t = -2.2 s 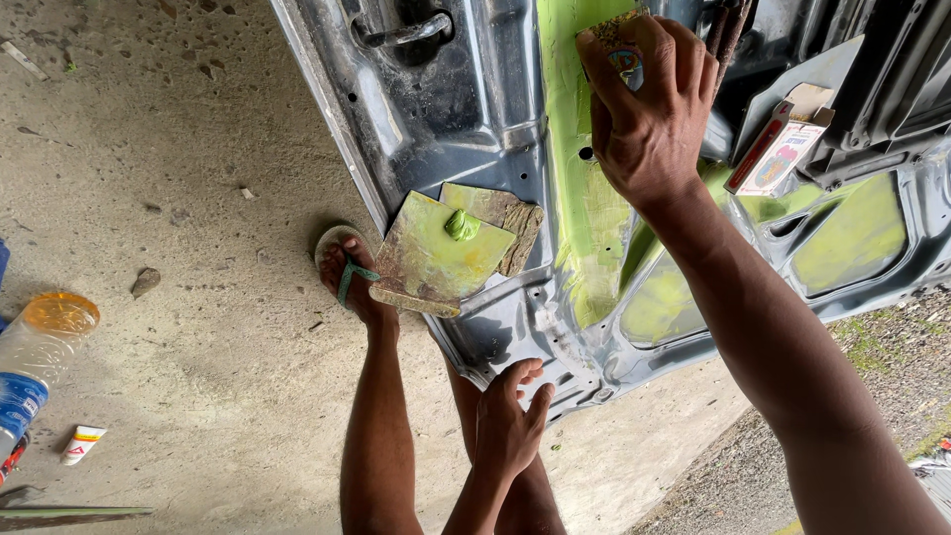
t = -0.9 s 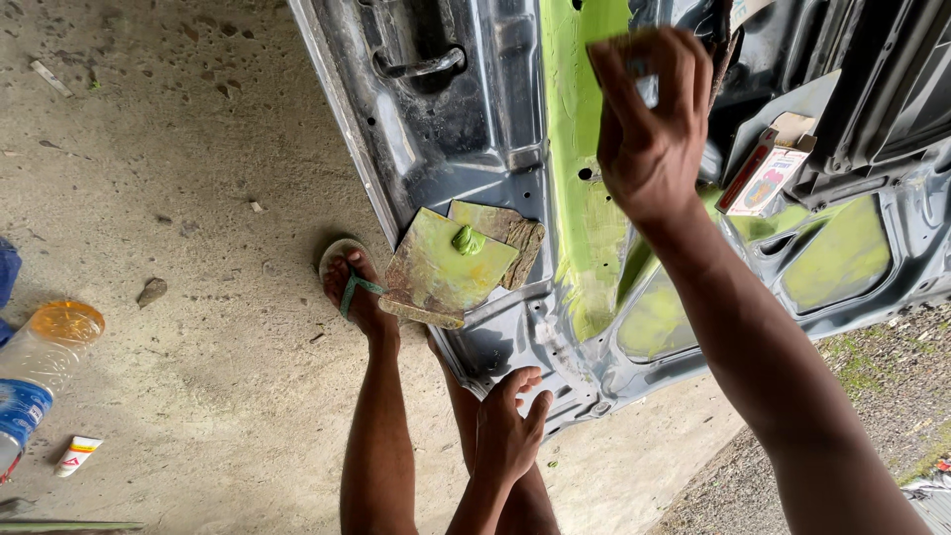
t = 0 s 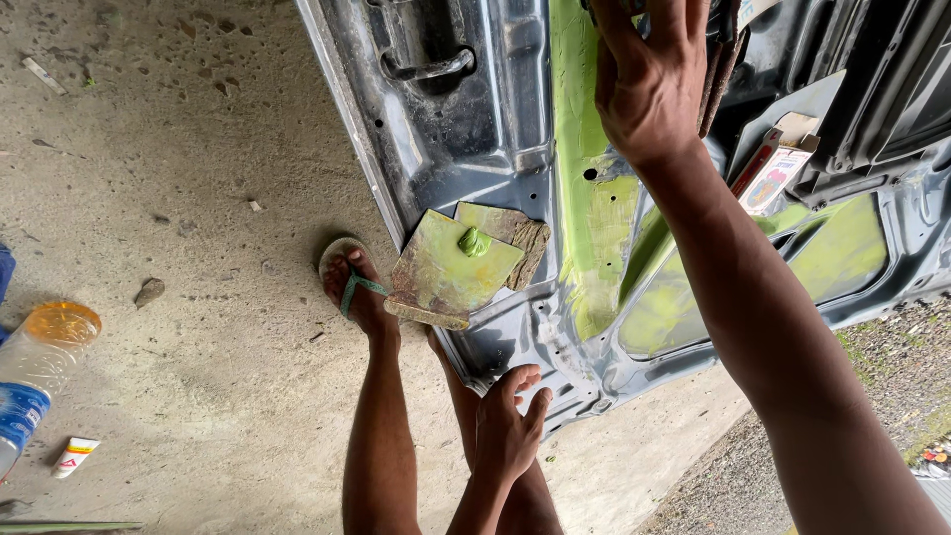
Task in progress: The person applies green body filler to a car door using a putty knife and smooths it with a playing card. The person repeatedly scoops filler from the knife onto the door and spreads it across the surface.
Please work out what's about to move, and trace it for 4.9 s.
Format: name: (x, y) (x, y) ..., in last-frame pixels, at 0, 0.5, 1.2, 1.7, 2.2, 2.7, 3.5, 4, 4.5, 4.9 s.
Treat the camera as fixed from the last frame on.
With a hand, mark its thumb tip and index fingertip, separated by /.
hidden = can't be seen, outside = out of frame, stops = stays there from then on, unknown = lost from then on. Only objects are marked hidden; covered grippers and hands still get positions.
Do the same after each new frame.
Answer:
right hand: (635, 25)/outside (632, 20)/outside (648, 46)/(627, 55) (654, 35)/(632, 48) (638, 20)/(629, 41) (642, 31)/(628, 39) (634, 50)/(606, 17) (647, 40)/(630, 56) (642, 17)/(629, 32) (632, 59)/(611, 48)

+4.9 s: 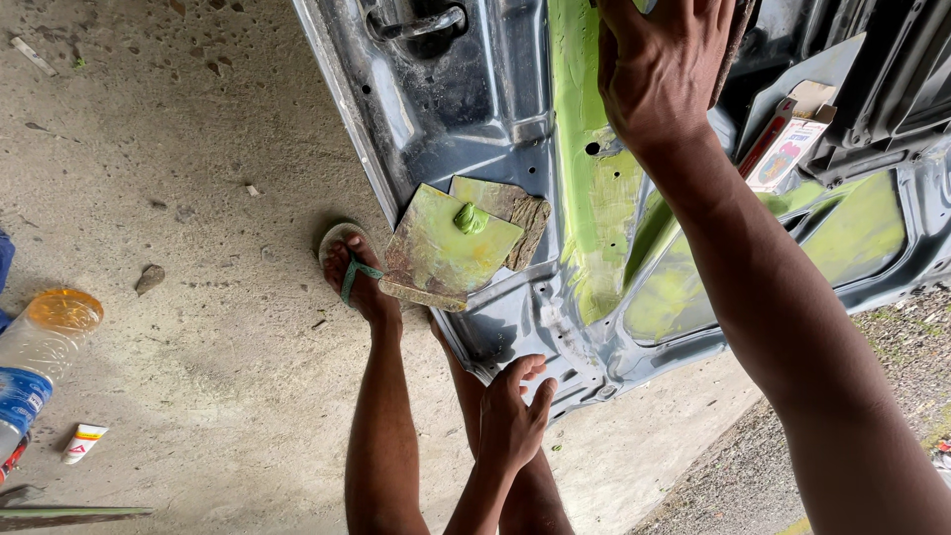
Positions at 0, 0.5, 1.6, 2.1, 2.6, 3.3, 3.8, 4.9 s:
patterned playing card: hidden (622, 35) (616, 133) (619, 146) (625, 280) (641, 255) (667, 372) (628, 21)
wide putty knife with green filler blob: (447, 248) (447, 248) (447, 248) (447, 248) (435, 240) (498, 365) (557, 424) (492, 381)
left hand: (552, 389)/(547, 368) (551, 392)/(547, 371) (553, 394)/(548, 374) (542, 393)/(542, 374) (414, 277)/(370, 269) (467, 411)/(465, 347) (492, 469)/(490, 386) (458, 422)/(375, 309)
right hand: (636, 20)/(614, 9) (626, 50)/(596, 16) (611, 145)/(591, 121) (615, 167)/(600, 153) (641, 287)/(626, 267) (680, 275)/(665, 238) (708, 411)/(667, 387) (649, 40)/(649, 51)

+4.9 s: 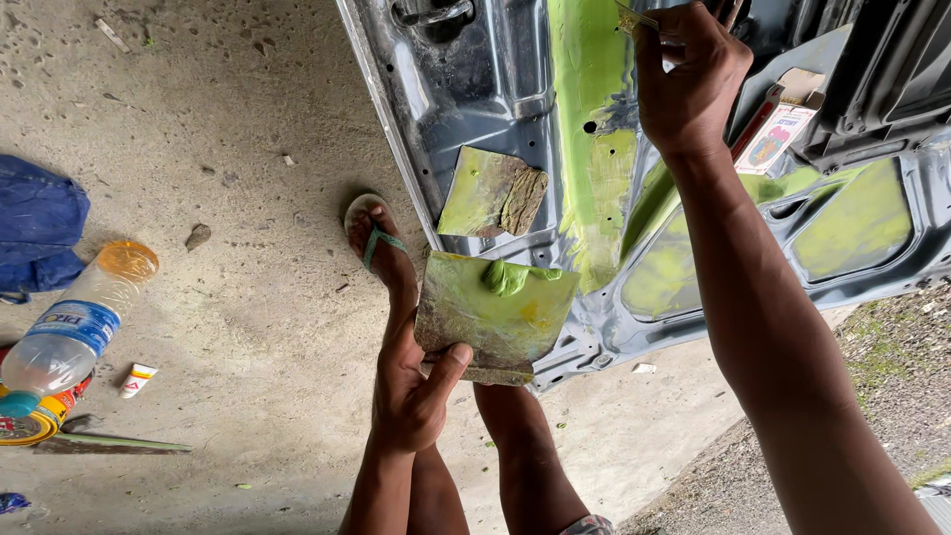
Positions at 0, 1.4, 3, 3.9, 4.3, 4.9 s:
patterned playing card: (630, 18) (629, 188) (647, 11) (608, 110) (605, 201) (549, 275)
wide putty knife with green filler blob: (492, 315) (465, 320) (463, 320) (482, 335) (482, 327) (437, 365)
left hand: (463, 348)/(401, 257) (438, 355)/(433, 296) (434, 358)/(434, 305) (455, 369)/(448, 310) (460, 360)/(461, 316) (415, 397)/(401, 336)
right hand: (649, 35)/(649, 45) (626, 196)/(632, 190) (707, 2)/(635, 3) (601, 99)/(587, 100) (615, 220)/(599, 199) (560, 271)/(552, 263)

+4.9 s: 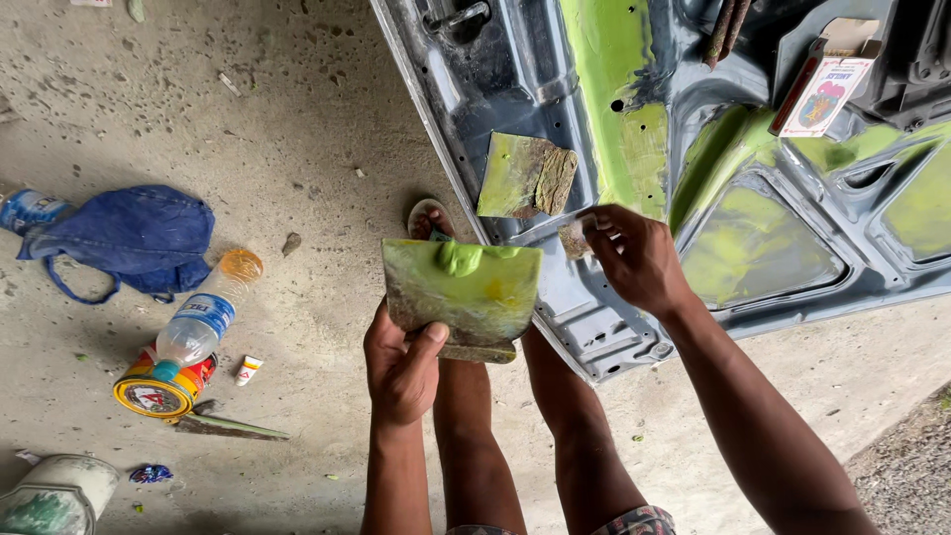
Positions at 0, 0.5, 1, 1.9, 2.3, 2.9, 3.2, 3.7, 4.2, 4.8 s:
patterned playing card: (576, 238) (558, 250) stops
wide putty knife with green filler blob: (459, 297) (442, 318) (409, 335) (466, 347) (530, 329) (546, 350) (579, 371) (754, 305) (490, 105) (389, 29)
putty knife with thick crusted handle: (526, 177) (522, 182) (549, 192) (652, 253) (649, 263) (846, 495) (937, 429) (641, 190) (439, 10) outside
left hand: (445, 332)/(433, 280) (429, 362)/(408, 301) (402, 380)/(385, 331) (447, 402)/(420, 335) (538, 406)/(531, 347) (550, 404)/(527, 302) (566, 416)/(579, 346) (694, 359)/(687, 263) (468, 163)/(439, 103) (369, 73)/(350, 34)
right hand: (589, 237)/(583, 231) (520, 222)/(565, 174) (543, 211)/(557, 179) (663, 259)/(684, 249) (655, 258)/(677, 282) outside/(764, 481) outside/(809, 424) (677, 219)/(669, 229) outside outside

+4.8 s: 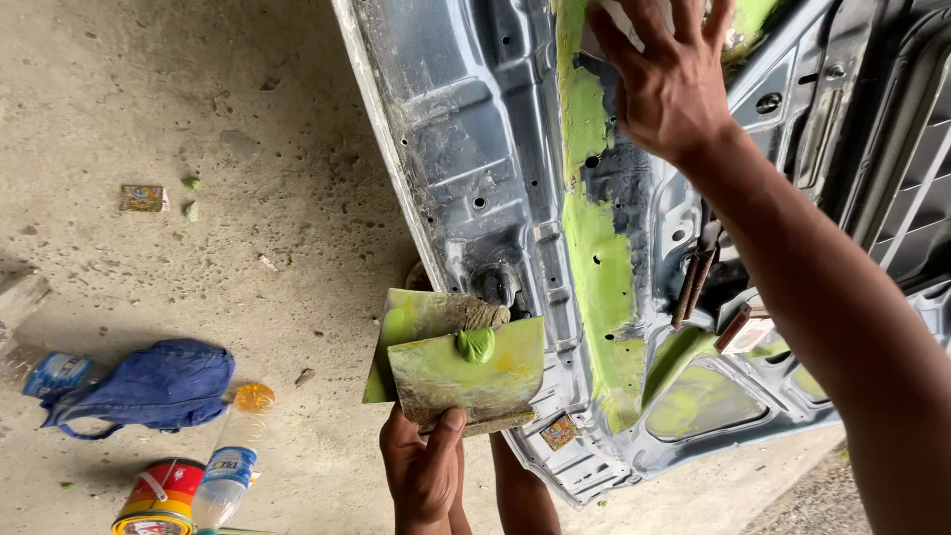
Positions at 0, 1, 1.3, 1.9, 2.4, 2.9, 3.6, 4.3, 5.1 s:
wide putty knife with green filler blob: (468, 377) (449, 378) (447, 380) (469, 395) (475, 396) (482, 399) (482, 401) (477, 386) (413, 393)
putty knife with thick crusted handle: (431, 321) (412, 326) (409, 328) (431, 336) (437, 340) (444, 342) (449, 341) (445, 323) (376, 337)
curled piece of sandpaper: (624, 27) (643, 16) (650, 12) (619, 100) (642, 159) (628, 129) hidden hidden (698, 266)
left hand: (458, 422)/(437, 376) (439, 423)/(423, 382) (438, 429)/(420, 384) (456, 438)/(439, 389) (462, 442)/(446, 395) (467, 443)/(454, 400) (468, 443)/(455, 397) (465, 425)/(451, 379) (428, 401)/(388, 358)
right hand: (648, 67)/(592, 8) (629, 1)/outside (630, 71)/(597, 49) (607, 137)/(567, 106) (640, 197)/(586, 165) (594, 168)/(570, 131) (592, 38)/(567, 26) outside/(650, 8) (619, 147)/(608, 117)

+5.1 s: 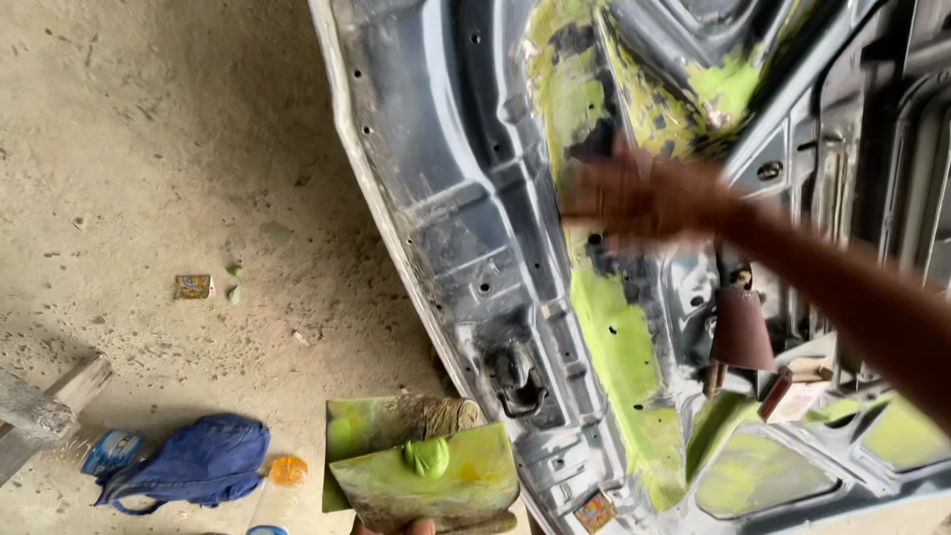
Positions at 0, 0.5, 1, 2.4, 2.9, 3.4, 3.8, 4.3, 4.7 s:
wide putty knife with green filler blob: (428, 483) (595, 510) (591, 471) (493, 437) (471, 439) (476, 440) (483, 444) stops
putty knife with thick crusted handle: (389, 425) (534, 440) (795, 498) (602, 97) (596, 82) (592, 108) (607, 114) (622, 110) (625, 108)
left hand: (443, 492)/(402, 446) outside/(542, 495) outside/(565, 488) (472, 486)/(452, 416) (448, 481)/(412, 393) (453, 482)/(417, 388) (461, 484)/(426, 394) (468, 490)/(439, 400) (467, 492)/(427, 403)
right hand: (620, 215)/(605, 188) (692, 473)/(560, 421) outside/(783, 492) (634, 130)/(576, 113) (658, 103)/(582, 90) (640, 127)/(586, 128) (658, 127)/(594, 131) (672, 138)/(610, 115) (666, 138)/(610, 107)

